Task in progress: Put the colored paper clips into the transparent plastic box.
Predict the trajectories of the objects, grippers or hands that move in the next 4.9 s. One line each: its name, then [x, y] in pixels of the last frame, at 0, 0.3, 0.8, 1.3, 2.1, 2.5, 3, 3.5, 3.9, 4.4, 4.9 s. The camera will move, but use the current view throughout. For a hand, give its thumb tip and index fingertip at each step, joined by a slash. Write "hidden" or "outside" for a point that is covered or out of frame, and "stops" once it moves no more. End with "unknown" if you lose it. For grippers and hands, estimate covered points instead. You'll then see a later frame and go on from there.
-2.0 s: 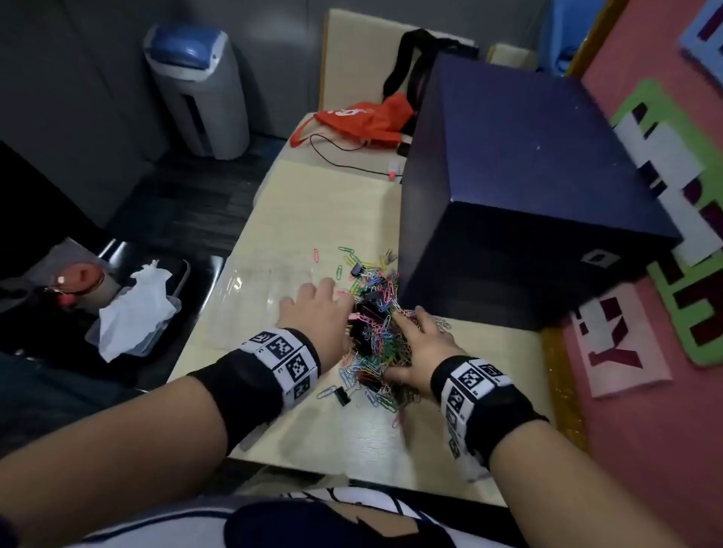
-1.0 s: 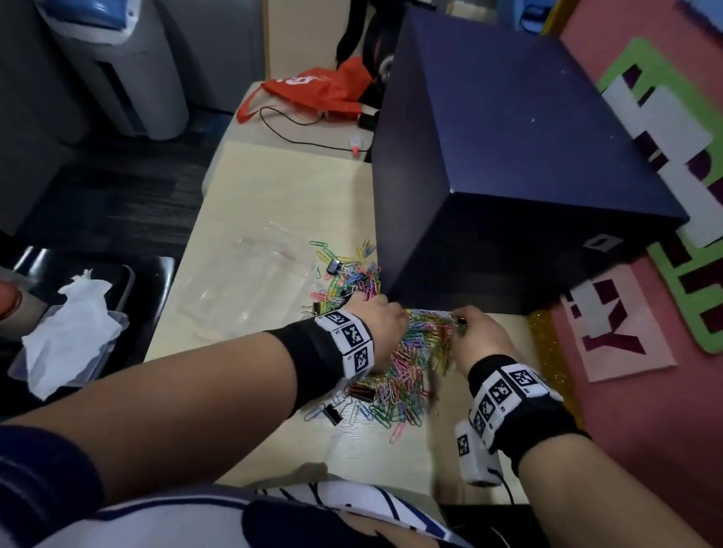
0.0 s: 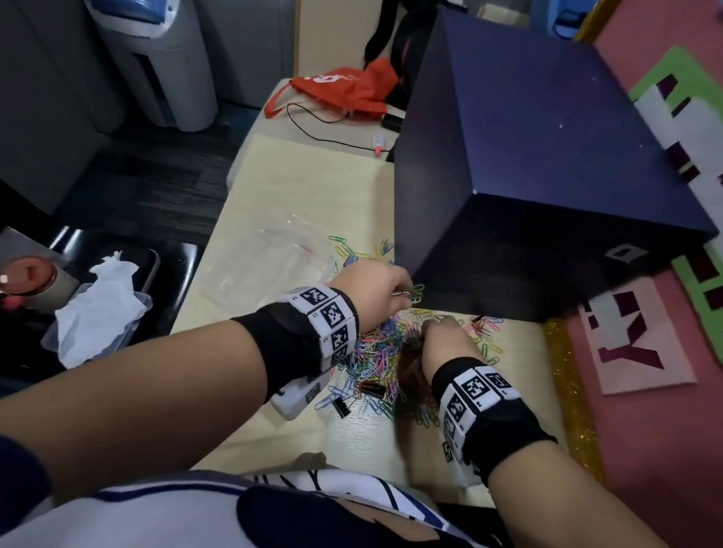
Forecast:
bunch of colored paper clips: [409, 294] [320, 261] hidden hidden hidden hidden hidden hidden hidden hidden hidden
bunch of colored paper clips: [423, 337] [380, 317] [302, 282] hidden hidden hidden hidden hidden hidden hidden hidden
bunch of colored paper clips: hidden hidden hidden hidden hidden [407, 320] [293, 255] [290, 261] hidden hidden hidden
bunch of colored paper clips: hidden hidden hidden hidden [424, 351] [432, 339] [340, 276] [313, 267] hidden hidden hidden
left hand: [412, 296]/[411, 280] [326, 265]/[316, 258] [277, 265]/[282, 266] [331, 286]/[339, 288] [389, 343]/[400, 332] [408, 321]/[412, 306] [307, 261]/[300, 249] [287, 268]/[289, 255] [291, 260]/[305, 251] [382, 343]/[393, 337] [414, 401]/[427, 351]
right hand: [432, 349]/[426, 333] [419, 326]/[421, 315] [303, 258]/[315, 271] [385, 315]/[390, 323] [429, 369]/[424, 345] [436, 344]/[436, 336] [335, 287]/[337, 281] [319, 265]/[319, 268] [396, 306]/[393, 305] [474, 357]/[459, 338] [477, 362]/[468, 342]

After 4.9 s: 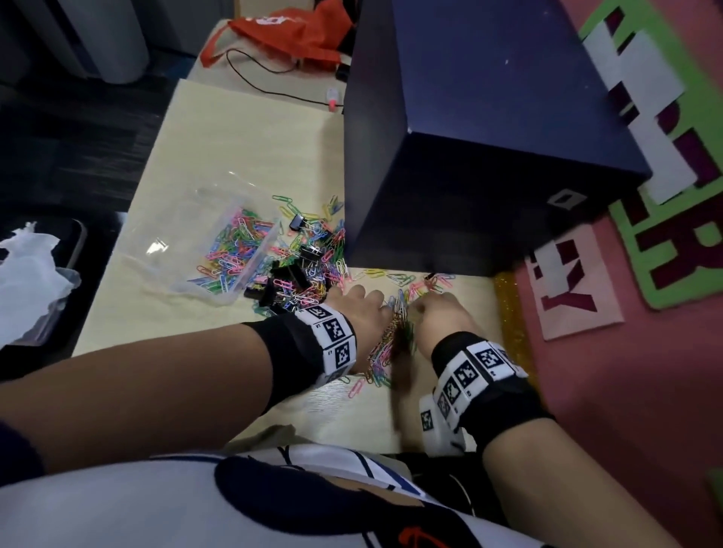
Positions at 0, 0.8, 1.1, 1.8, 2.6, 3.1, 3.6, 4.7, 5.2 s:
bunch of colored paper clips: hidden hidden hidden hidden [353, 296] [306, 250] [226, 228] hidden hidden
bunch of colored paper clips: hidden hidden hidden hidden [386, 325] [360, 311] [296, 247] hidden hidden
small black binder clip: [430, 277] [437, 292] [439, 298] [473, 294] stops
left hand: [366, 361]/[380, 311] [349, 308]/[359, 307] [353, 306]/[357, 302] [351, 295]/[357, 292] [344, 298]/[341, 291] [304, 257]/[305, 245] [225, 224]/[222, 229] [314, 366]/[338, 333] [322, 347]/[337, 328]
right hand: [429, 318]/[421, 300] [436, 307]/[430, 273] [439, 298]/[436, 295] [410, 313]/[383, 290] [369, 326]/[401, 313] [380, 320]/[364, 301] [288, 257]/[299, 236] [368, 373]/[389, 319] [418, 347]/[425, 323]

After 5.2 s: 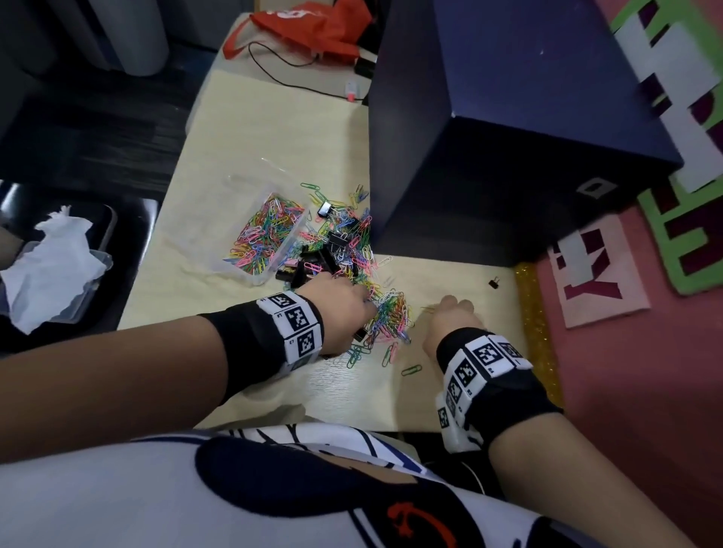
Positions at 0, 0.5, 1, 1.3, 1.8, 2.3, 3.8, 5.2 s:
bunch of colored paper clips: hidden hidden hidden hidden [370, 316] [371, 285] hidden hidden
large black binder clip: [360, 334] [383, 314] [427, 284] [452, 282] stops
left hand: [349, 328]/[363, 311] [367, 317]/[373, 302] [357, 317]/[370, 302] [340, 333]/[365, 291] [349, 305]/[356, 302] [331, 251]/[340, 244] [308, 300]/[323, 290] [369, 272]/[380, 246]
right hand: [441, 331]/[447, 310] [388, 301]/[385, 305] [431, 288]/[443, 281] [409, 373]/[428, 329] [355, 334]/[365, 286] [383, 288]/[378, 285] [377, 285]/[368, 273] [433, 275]/[439, 256]

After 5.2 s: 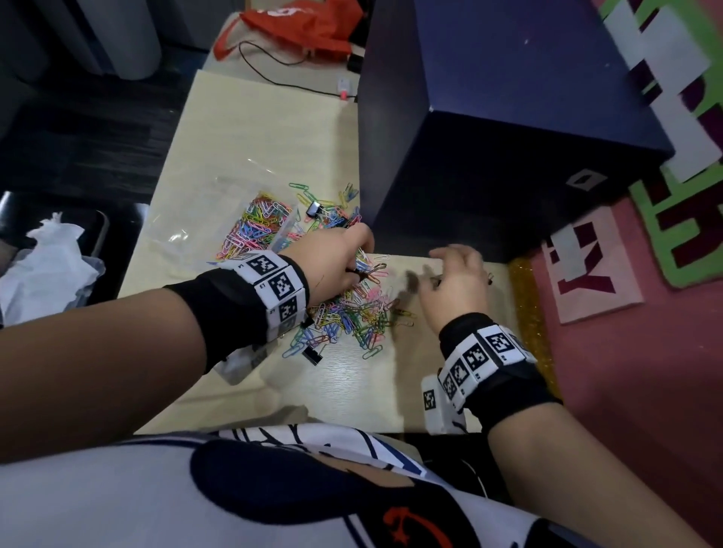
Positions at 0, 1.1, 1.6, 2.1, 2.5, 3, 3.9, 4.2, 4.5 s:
black binder clip: [312, 355] [312, 357] [439, 265] hidden hidden hidden hidden hidden hidden
large black binder clip: hidden [302, 316] [336, 289] [411, 273] [411, 273] [411, 273] hidden hidden hidden
black binder clip: hidden hidden hidden hidden hidden [343, 269] [386, 270] [436, 264] [440, 267]
black binder clip: hidden hidden hidden hidden hidden [307, 305] [326, 285] [369, 275] hidden
left hand: [357, 272]/[367, 245] [288, 319]/[305, 305] [330, 298]/[336, 281] [355, 267]/[372, 253] [285, 281]/[307, 262] [297, 292]/[308, 278] [321, 289]/[332, 270] [358, 280]/[373, 263] [339, 262]/[355, 251]
right hand: [423, 273]/[429, 254] [315, 357]/[297, 335] [428, 268]/[444, 253] [400, 321]/[389, 307] [352, 265]/[338, 241] [346, 277]/[338, 256] [376, 273]/[384, 260] [427, 263]/[421, 247] [433, 274]/[446, 257]

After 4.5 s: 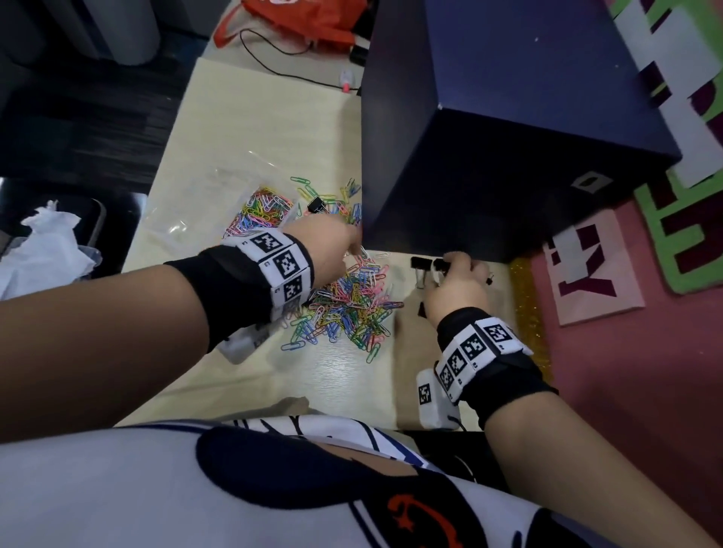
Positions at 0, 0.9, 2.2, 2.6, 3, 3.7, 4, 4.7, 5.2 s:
left hand: [341, 259]/[357, 248] [293, 298]/[302, 290] [369, 260]/[368, 258] [311, 269]/[329, 257] [286, 288]/[302, 279] [299, 274]/[308, 268] [317, 273]/[322, 259] [380, 271]/[372, 257] [357, 270]/[375, 259]
right hand: [434, 273]/[448, 256] [343, 256]/[335, 238] [447, 268]/[453, 258] [413, 269]/[418, 255] [347, 262]/[323, 238] [341, 263]/[347, 260] [391, 266]/[389, 263] [393, 281]/[386, 272] [375, 270]/[375, 283]

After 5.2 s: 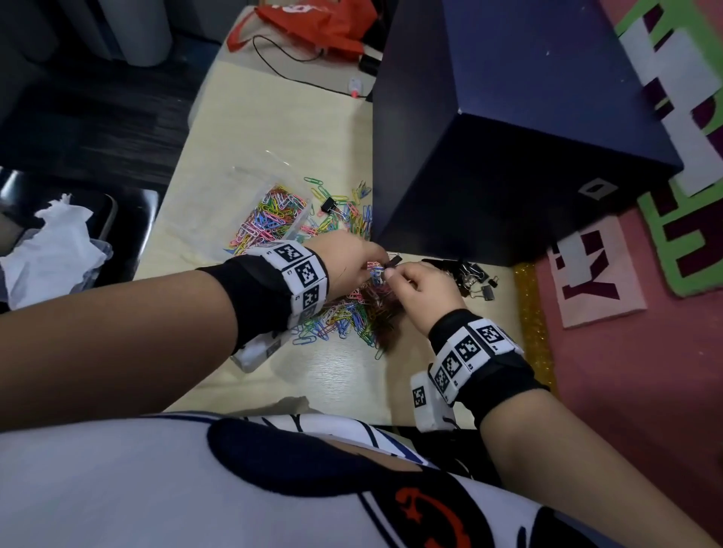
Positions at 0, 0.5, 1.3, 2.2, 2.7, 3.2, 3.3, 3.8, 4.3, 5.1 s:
transparent plastic box: [249, 208] [243, 189] [230, 181] [238, 195] stops
black binder clip with silver handles: [329, 206] [329, 206] [329, 226] [387, 254] hidden hidden hidden hidden hidden hidden
small black binder clip: [393, 262] [438, 258] hidden hidden hidden hidden hidden hidden hidden hidden
black binder clip: hidden [273, 315] [273, 315] [273, 315] [273, 315] [273, 315] [273, 315] [273, 315] [272, 313] [285, 286]
left hand: [370, 267]/[386, 258] [305, 235]/[306, 221] [259, 224]/[267, 212] [282, 248]/[292, 245] [306, 262]/[306, 259] [348, 258]/[349, 253] [351, 257]/[351, 250] [321, 266]/[325, 262] [264, 321]/[267, 302] [276, 292]/[279, 277]
right hand: [387, 268]/[386, 281] [426, 252]/[447, 246] [340, 236]/[328, 225] [382, 251]/[377, 252] [383, 265]/[382, 259] [349, 270]/[350, 280] [353, 267]/[354, 282] [404, 269]/[425, 266] [294, 305]/[280, 282] [317, 284]/[315, 273]

